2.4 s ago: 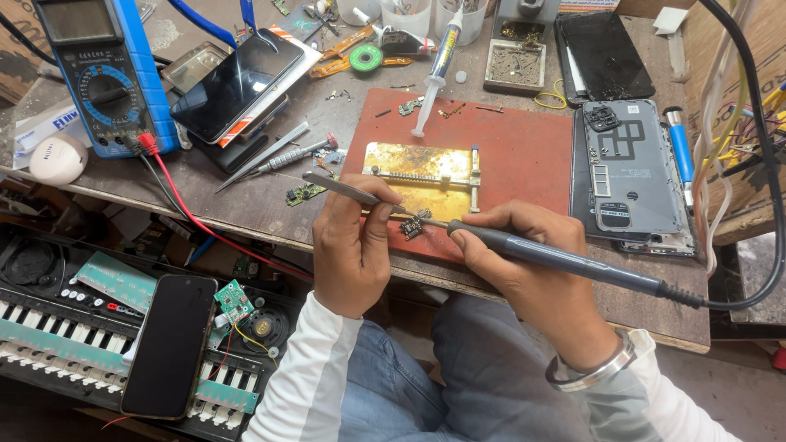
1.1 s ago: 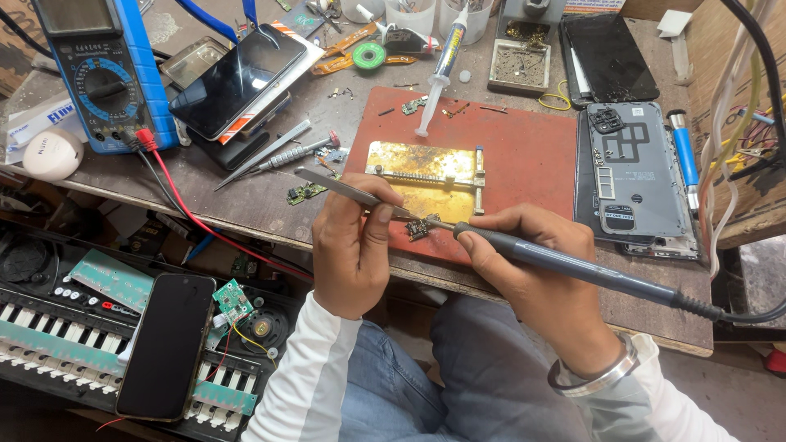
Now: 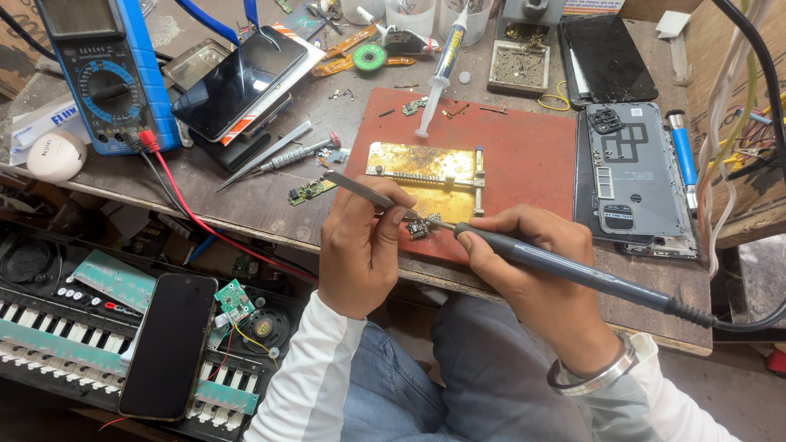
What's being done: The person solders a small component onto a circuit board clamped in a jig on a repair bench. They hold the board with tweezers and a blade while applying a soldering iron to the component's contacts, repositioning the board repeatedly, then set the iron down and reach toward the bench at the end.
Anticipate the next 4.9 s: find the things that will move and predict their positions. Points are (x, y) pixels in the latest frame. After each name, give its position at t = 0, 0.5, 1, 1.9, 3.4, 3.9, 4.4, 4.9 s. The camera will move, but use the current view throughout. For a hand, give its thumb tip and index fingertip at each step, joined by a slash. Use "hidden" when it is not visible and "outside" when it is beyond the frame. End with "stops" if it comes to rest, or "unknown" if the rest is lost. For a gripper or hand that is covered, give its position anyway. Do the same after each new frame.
flat metal tweezers: (372, 196) (367, 196) (372, 199) (369, 197) (412, 191) (393, 190) (368, 179) (340, 173)
small dark circuit board with metal port: (422, 226) (423, 226) (424, 226) (423, 226) (425, 218) (419, 211) stops
left hand: (399, 204)/(405, 196) (399, 204)/(404, 199) (403, 206)/(408, 201) (402, 205)/(407, 199) (417, 226)/(405, 218) (409, 215)/(403, 206) (377, 209)/(382, 213) (364, 187)/(380, 177)
right hand: (468, 239)/(475, 227) (468, 240)/(475, 228) (471, 239)/(478, 227) (473, 234)/(480, 223) (491, 225)/(496, 212) stops

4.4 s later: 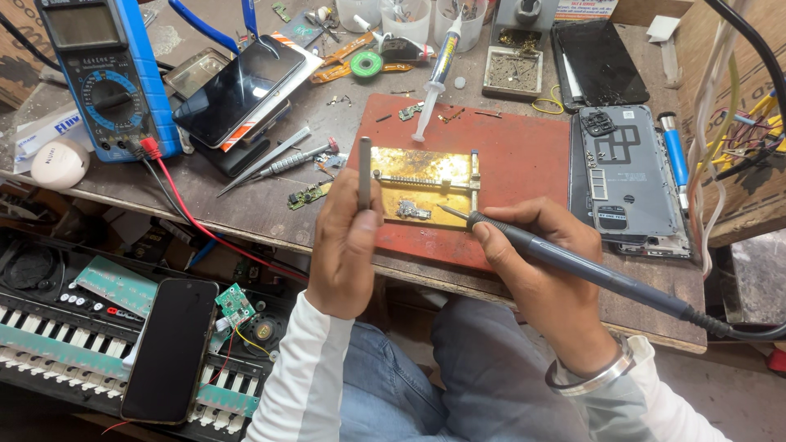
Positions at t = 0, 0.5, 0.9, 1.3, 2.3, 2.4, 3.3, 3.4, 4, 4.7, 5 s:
grey soldering iron: (575, 263) (572, 264) (572, 265) (572, 264) (574, 265) (574, 265) (551, 283) stops
flat metal tweezers: (365, 184) (337, 179) (328, 177) (376, 175) (399, 191) (399, 191) (407, 185) (407, 185) (408, 187) (410, 188) (371, 174)
small dark circuit board with metal port: (413, 211) (413, 211) (413, 211) (414, 211) (418, 229) stops
left hand: (373, 213)/(378, 216) (361, 192)/(376, 182) (347, 188)/(369, 195) (402, 216)/(392, 197) (424, 239)/(398, 219) (427, 239)/(401, 216) (426, 237)/(418, 199) (427, 238)/(417, 199) (425, 239)/(417, 203) (426, 239)/(416, 197) (383, 214)/(387, 206)
right hand: (483, 229)/(488, 217) (481, 229)/(488, 217) (479, 230)/(486, 218) (478, 229)/(486, 217) (481, 229)/(487, 217) (481, 229)/(488, 217) (464, 248)/(467, 228) stops

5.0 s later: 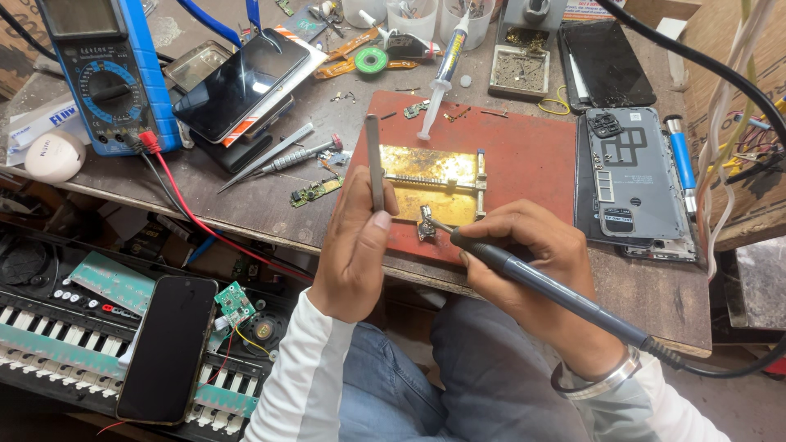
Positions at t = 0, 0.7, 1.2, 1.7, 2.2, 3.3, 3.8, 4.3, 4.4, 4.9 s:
grey soldering iron: (554, 290) (556, 289) (556, 290) (529, 271) (515, 263) (542, 292) (544, 290) (549, 292) (553, 290) (559, 290)
flat metal tweezers: (376, 172) (360, 180) (361, 184) (371, 185) (362, 183) (358, 194) (357, 194) (344, 192) (336, 188) (395, 196)
left hand: (388, 213)/(391, 205) (386, 193)/(393, 187) (388, 195)/(393, 193) (388, 193)/(391, 190) (388, 193)/(392, 189) (383, 204)/(390, 199) (384, 203)/(392, 198) (376, 202)/(385, 198) (370, 203)/(380, 198) (432, 234)/(390, 229)
right hand: (468, 255)/(468, 230) (469, 254)/(470, 230) (469, 255)/(469, 229) (469, 256)/(466, 228) (470, 253)/(465, 226) (469, 263)/(467, 236) (469, 258)/(468, 237) (474, 251)/(477, 232) (474, 248)/(479, 230) (480, 245)/(489, 224)

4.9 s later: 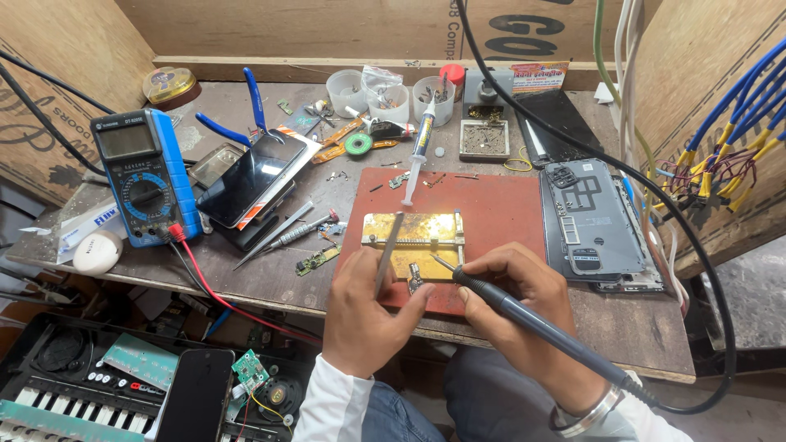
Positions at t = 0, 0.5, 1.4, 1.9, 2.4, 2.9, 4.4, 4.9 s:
grey soldering iron: (543, 328) (547, 326) (544, 326) (544, 329) (544, 332) (548, 339) stops
small dark circuit board with metal port: (415, 279) (419, 280) (416, 281) (417, 283) (417, 284) (419, 286) (422, 294) (421, 295)
left hand: (423, 286)/(385, 285) (413, 289)/(397, 280) (410, 289)/(394, 276) (411, 292)/(395, 280) (409, 292)/(396, 278) (410, 293)/(400, 278) (413, 299)/(403, 282) (414, 300)/(401, 287)
right hand: (467, 292)/(472, 272) (471, 288)/(475, 268) (469, 289)/(474, 268) (469, 293)/(472, 272) (470, 291)/(473, 271) (474, 291)/(478, 274) (471, 306)/(480, 284) (480, 309)/(489, 293)

